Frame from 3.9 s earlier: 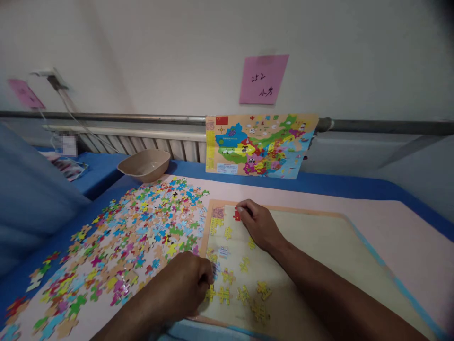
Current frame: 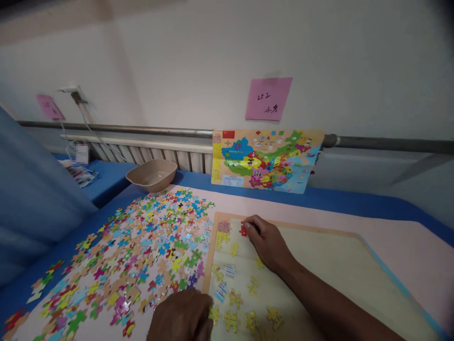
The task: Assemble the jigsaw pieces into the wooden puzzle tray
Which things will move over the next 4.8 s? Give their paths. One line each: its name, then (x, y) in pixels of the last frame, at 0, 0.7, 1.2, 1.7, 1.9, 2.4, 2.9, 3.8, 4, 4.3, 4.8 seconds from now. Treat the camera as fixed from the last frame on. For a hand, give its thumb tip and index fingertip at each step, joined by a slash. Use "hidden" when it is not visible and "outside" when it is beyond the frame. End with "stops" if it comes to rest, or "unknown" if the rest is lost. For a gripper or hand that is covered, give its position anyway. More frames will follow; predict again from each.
left hand: (198, 318)/(202, 322) (217, 334)/outside unknown

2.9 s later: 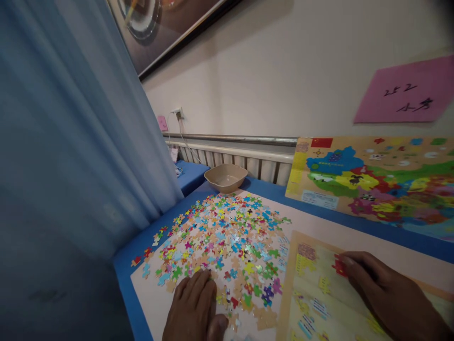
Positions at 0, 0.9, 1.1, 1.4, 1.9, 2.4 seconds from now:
left hand: (216, 309)/(213, 282) (217, 301)/(216, 277) (220, 285)/(228, 267) (228, 282)/(232, 272) (224, 279)/(230, 274) (221, 277)/(227, 281)

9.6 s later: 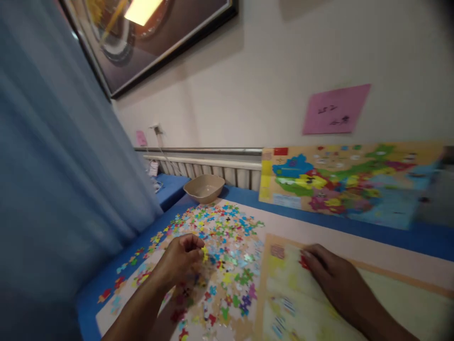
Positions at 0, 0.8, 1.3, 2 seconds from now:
yellow jigsaw piece: (175, 255) (260, 285) (261, 281) (261, 279)

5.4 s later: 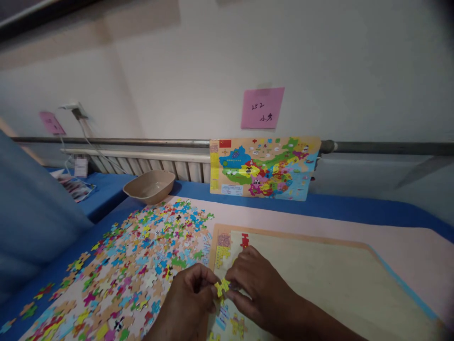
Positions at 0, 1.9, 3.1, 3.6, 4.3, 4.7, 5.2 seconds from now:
yellow jigsaw piece: (222, 287) (220, 283) (232, 267) (233, 261) (221, 260) stops
right hand: (228, 289)/(231, 289) (231, 287)/(226, 285) (241, 265)/(241, 269) (242, 259)/(244, 266) (228, 256)/(231, 262) stops

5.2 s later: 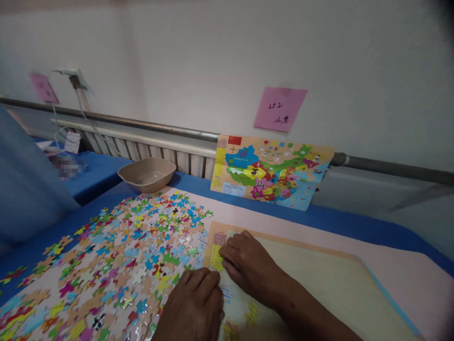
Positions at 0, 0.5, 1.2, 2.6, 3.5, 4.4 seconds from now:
left hand: (218, 299)/(224, 298) (231, 318)/(224, 287) (238, 314)/(226, 287) (234, 311)/(223, 288) (211, 290)/(219, 297) (238, 319)/(229, 297)
right hand: (226, 260)/(229, 266) (226, 259)/(229, 266) (225, 259)/(228, 266) (230, 254)/(229, 262) (223, 258)/(225, 268) (245, 233)/(239, 236)

